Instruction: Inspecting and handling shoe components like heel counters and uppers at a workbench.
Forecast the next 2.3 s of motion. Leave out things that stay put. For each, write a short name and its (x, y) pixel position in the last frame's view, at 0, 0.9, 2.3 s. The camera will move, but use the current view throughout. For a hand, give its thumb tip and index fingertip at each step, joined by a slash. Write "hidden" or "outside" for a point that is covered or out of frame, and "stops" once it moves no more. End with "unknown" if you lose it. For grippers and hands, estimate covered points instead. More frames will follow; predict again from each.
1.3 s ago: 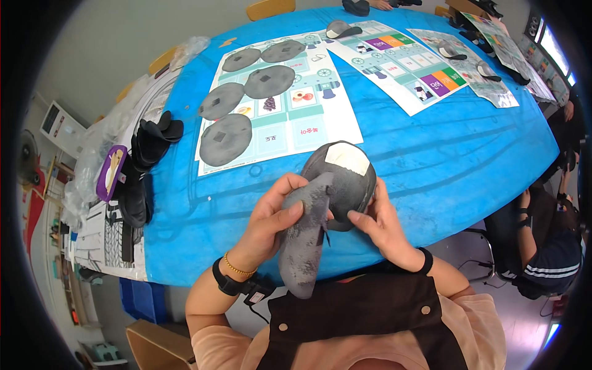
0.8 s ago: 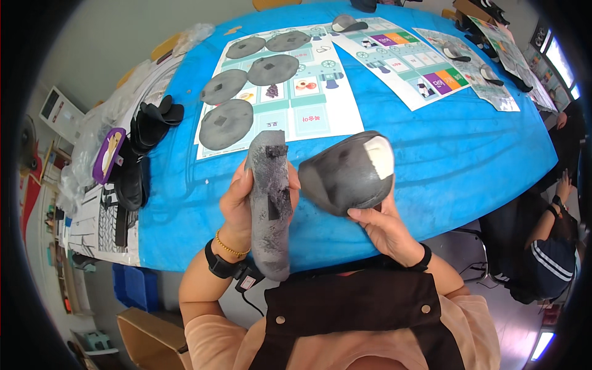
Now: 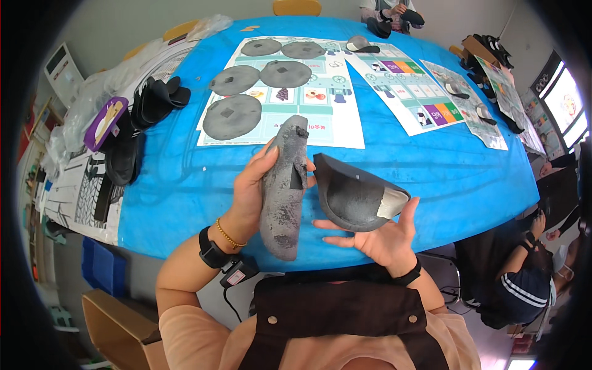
gray fabric shoe piece: (284, 188) (285, 197) (286, 163)
black heel counter with beige patch: (357, 194) (355, 189) (349, 175)
left hand: (267, 152)/(296, 147) (269, 158)/(302, 148) (288, 169)/(277, 157)
right hand: (419, 202)/(346, 191) (409, 209)/(360, 161) (333, 209)/(334, 122)

